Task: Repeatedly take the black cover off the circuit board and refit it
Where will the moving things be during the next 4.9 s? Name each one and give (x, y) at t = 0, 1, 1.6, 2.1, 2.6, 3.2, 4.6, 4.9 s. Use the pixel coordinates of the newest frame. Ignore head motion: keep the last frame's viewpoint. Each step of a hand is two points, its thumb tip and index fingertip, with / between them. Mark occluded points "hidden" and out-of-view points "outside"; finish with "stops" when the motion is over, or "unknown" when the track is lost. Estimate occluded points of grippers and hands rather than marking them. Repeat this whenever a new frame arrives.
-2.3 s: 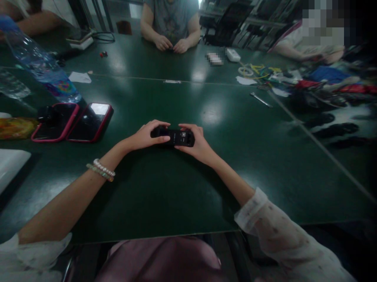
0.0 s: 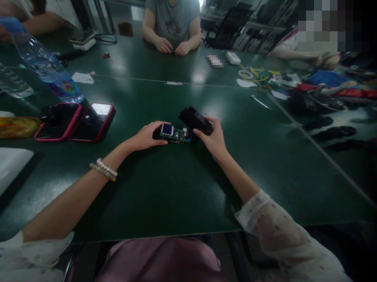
black plastic cover: (196, 121) (177, 135) (177, 137) (177, 138) (177, 136) (178, 134) (195, 125) (195, 125)
left hand: (167, 143)/(171, 124) (169, 131)/(171, 124) (170, 137)/(172, 127) (171, 140)/(172, 128) (170, 145)/(172, 127) (170, 146)/(172, 126) stops
right hand: (193, 130)/(203, 117) (182, 146)/(182, 129) (183, 138)/(183, 128) (182, 140)/(185, 131) (183, 135)/(185, 131) (178, 145)/(182, 129) (192, 131)/(201, 120) (192, 131)/(201, 120)

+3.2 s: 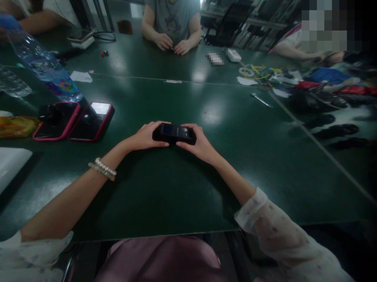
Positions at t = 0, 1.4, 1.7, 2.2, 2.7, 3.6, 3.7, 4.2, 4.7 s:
black plastic cover: (177, 133) (194, 123) (194, 123) (195, 124) (195, 124) (194, 123) (194, 123) (193, 119) (179, 129)
right hand: (177, 144)/(181, 128) (192, 129)/(200, 119) (192, 130)/(201, 118) (192, 130)/(200, 119) (194, 131)/(200, 119) (194, 131)/(200, 119) (194, 131)/(200, 119) (193, 128)/(200, 115) (182, 138)/(186, 122)

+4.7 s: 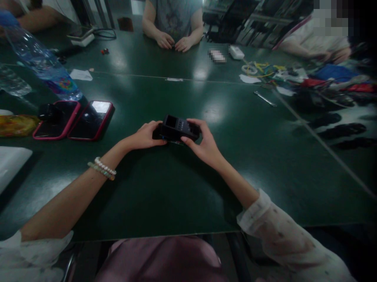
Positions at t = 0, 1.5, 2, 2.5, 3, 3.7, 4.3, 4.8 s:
black plastic cover: (180, 128) (175, 137) (175, 140) (175, 140) (175, 139) stops
left hand: (167, 143)/(168, 127) (169, 132)/(171, 124) (168, 126)/(173, 124) (170, 130)/(174, 126) (169, 132)/(173, 125) (171, 138)/(172, 125) (171, 139)/(172, 125) (168, 129)/(171, 122)
right hand: (183, 138)/(187, 121) (180, 140)/(181, 127) (180, 143)/(181, 129) (179, 144)/(182, 132) (179, 145)/(183, 129) (178, 146)/(181, 130) (178, 146)/(181, 130) (180, 139)/(181, 129)

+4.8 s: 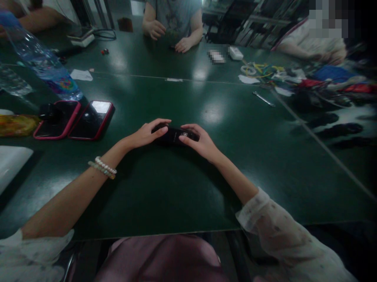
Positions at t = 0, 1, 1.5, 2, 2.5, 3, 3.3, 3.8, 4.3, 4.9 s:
black plastic cover: (176, 136) (179, 130) (185, 122) (197, 121) (196, 123) (198, 119) (193, 116) (177, 132) (176, 135) (176, 137)
left hand: (168, 128)/(171, 122) (170, 143)/(170, 120) (167, 140)/(169, 121) (167, 139)/(170, 122) (167, 140)/(170, 122) (166, 140)/(170, 122) (166, 140)/(170, 122) (170, 142)/(169, 117) (168, 129)/(170, 122) (169, 131)/(172, 123)
right hand: (180, 138)/(181, 129) (180, 137)/(184, 125) (186, 131)/(192, 118) (195, 127)/(204, 119) (195, 130)/(202, 118) (195, 126)/(204, 117) (192, 126)/(200, 111) (179, 142)/(181, 124) (177, 147)/(180, 126) (183, 138)/(182, 127)

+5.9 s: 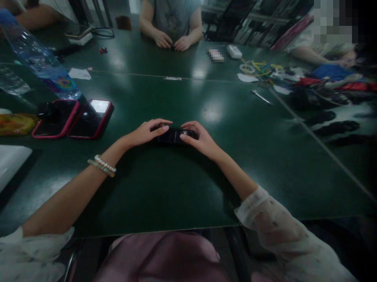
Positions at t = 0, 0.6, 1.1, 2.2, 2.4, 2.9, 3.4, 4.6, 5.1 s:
black plastic cover: (176, 136) (175, 136) (175, 136) (176, 137) (176, 136) (175, 133) (177, 130) (193, 121) (196, 116)
left hand: (169, 128)/(172, 123) (168, 127)/(172, 124) (168, 126)/(173, 124) (169, 132)/(172, 123) (169, 131)/(173, 123) (169, 130)/(171, 122) (170, 143)/(171, 119) (167, 140)/(167, 126) (167, 140)/(168, 125)
right hand: (181, 137)/(182, 127) (181, 137)/(182, 127) (181, 138)/(183, 128) (181, 140)/(186, 128) (181, 140)/(185, 128) (181, 134)/(182, 128) (178, 139)/(181, 122) (192, 125)/(200, 116) (196, 122)/(204, 112)

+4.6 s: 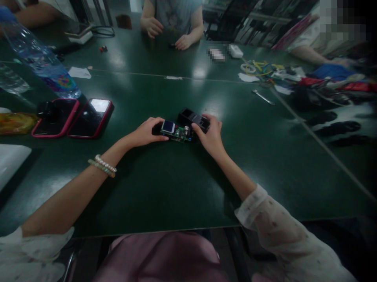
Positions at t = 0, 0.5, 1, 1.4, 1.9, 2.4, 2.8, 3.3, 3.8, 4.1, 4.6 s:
black plastic cover: (194, 121) (197, 116) (184, 123) (185, 123) (176, 132) (176, 135) stops
left hand: (168, 139)/(168, 125) (168, 140)/(168, 125) (168, 141)/(167, 123) (167, 140)/(167, 124) (169, 143)/(170, 118) (169, 129)/(172, 123) (169, 128)/(171, 124) (170, 131)/(172, 124) (169, 129)/(173, 124) stops
right hand: (192, 125)/(200, 115) (197, 122)/(205, 111) (186, 130)/(191, 116) (187, 130)/(194, 115) (178, 143)/(179, 127) (177, 145)/(181, 125) (181, 136)/(181, 126) (181, 139)/(182, 127) stops

